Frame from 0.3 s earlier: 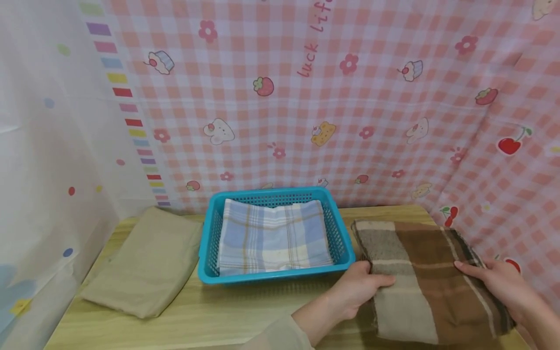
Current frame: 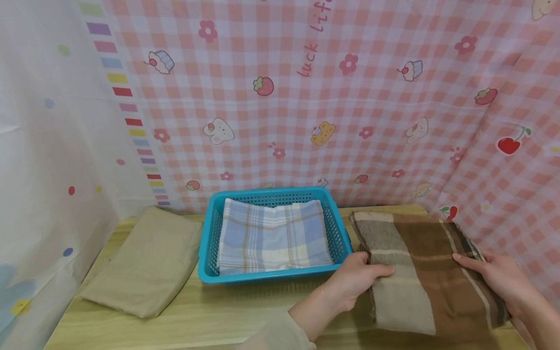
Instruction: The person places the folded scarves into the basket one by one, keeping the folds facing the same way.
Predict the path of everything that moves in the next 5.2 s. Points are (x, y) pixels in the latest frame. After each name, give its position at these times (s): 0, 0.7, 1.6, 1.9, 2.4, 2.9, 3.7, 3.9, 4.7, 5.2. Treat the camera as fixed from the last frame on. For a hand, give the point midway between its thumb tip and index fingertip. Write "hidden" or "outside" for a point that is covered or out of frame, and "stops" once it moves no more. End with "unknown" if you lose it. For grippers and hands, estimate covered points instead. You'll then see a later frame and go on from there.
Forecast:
brown plaid folded scarf: (424, 272) (409, 252) (376, 234) (359, 230) (332, 224) (311, 221) (288, 225) (286, 227) (280, 232) (279, 232)
left hand: (378, 258) (362, 237) (343, 223) (326, 217) (298, 212) (276, 213) (251, 219) (248, 221) (243, 224) (242, 228)
right hand: (447, 249) (430, 237) (396, 216) (381, 214) (357, 205) (339, 202) (319, 205) (317, 207) stops

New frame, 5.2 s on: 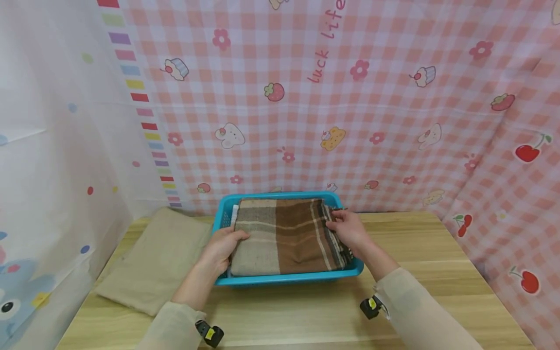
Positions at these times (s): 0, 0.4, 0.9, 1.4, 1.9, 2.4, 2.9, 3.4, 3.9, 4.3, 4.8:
brown plaid folded scarf: (287, 235) (286, 236) (286, 236) (285, 236) (285, 236) (286, 236) (286, 236) (290, 236) (297, 237) (299, 236) (303, 237)
turquoise plastic basket: (284, 240) (284, 240) (284, 240) (284, 240) (284, 240) (284, 240) (284, 240) (288, 239) (294, 239) (297, 239) (302, 239)
left hand: (251, 231) (249, 231) (244, 234) (238, 228) (235, 223) (233, 219) (224, 218) (210, 223) (204, 232) (203, 242) (198, 253)
right hand: (326, 215) (326, 217) (326, 220) (326, 220) (330, 216) (336, 216) (341, 220) (345, 221) (350, 222) (353, 222) (357, 222)

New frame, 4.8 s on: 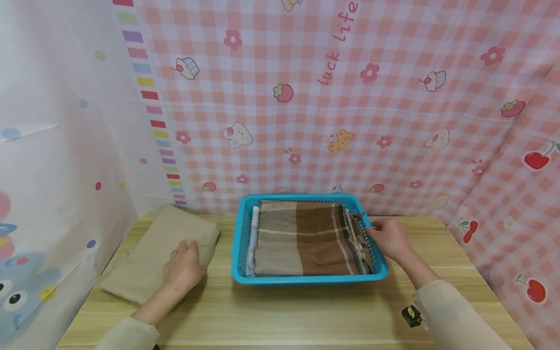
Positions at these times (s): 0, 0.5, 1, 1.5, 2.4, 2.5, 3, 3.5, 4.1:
brown plaid folded scarf: (308, 238) (313, 239) (320, 238) (330, 239) (341, 240) (343, 240) (349, 239) (356, 240) (362, 240)
turquoise plastic basket: (308, 240) (313, 241) (321, 241) (331, 241) (342, 242) (344, 242) (351, 241) (357, 242) (364, 242)
right hand: (362, 225) (367, 226) (374, 226) (383, 226) (395, 226) (396, 226) (402, 227) (409, 227) (415, 227)

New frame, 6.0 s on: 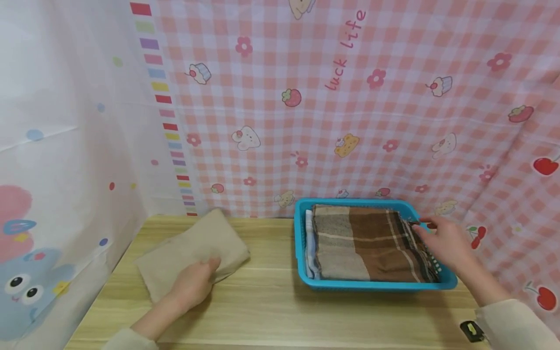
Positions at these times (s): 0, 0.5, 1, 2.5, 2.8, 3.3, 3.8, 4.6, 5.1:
beige folded scarf: (193, 258) (201, 262) (206, 266) (216, 279) (217, 282) (218, 288) (220, 291) stops
left hand: (215, 266) (219, 271) (221, 277) (222, 297) (223, 300) (222, 307) (226, 312) (214, 277) (197, 267)
right hand: (407, 219) (387, 216) (364, 217) (312, 233) (304, 237) (297, 243) (286, 251) (269, 265) (260, 272)

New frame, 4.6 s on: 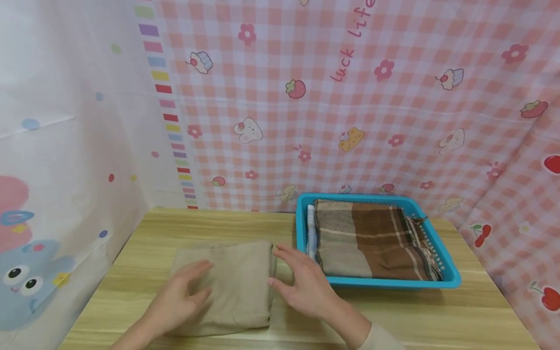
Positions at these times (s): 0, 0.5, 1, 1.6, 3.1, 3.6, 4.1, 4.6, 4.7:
left hand: (215, 271) (197, 261) (183, 262) (175, 263) (193, 269) stops
right hand: (270, 261) (261, 268) (261, 270) (263, 269) (252, 275) stops

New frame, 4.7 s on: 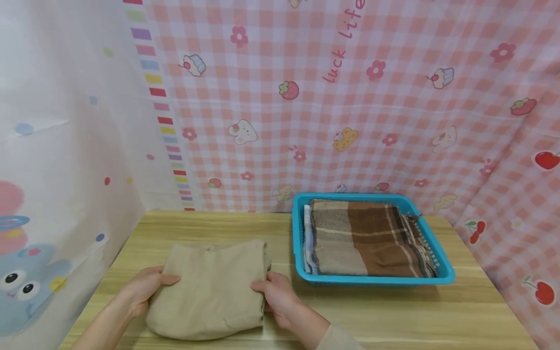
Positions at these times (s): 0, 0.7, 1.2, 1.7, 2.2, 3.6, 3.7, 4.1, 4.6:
beige folded scarf: (211, 290) (209, 287) (208, 284) (210, 275) (219, 263) (271, 241) (275, 239) (290, 234) (313, 228)
left hand: (187, 272) (185, 269) (181, 265) (181, 257) (188, 246) (232, 226) (236, 225) (249, 220) (269, 214)
right hand: (251, 275) (252, 272) (251, 268) (255, 257) (267, 245) (316, 225) (320, 224) (334, 219) (354, 214)

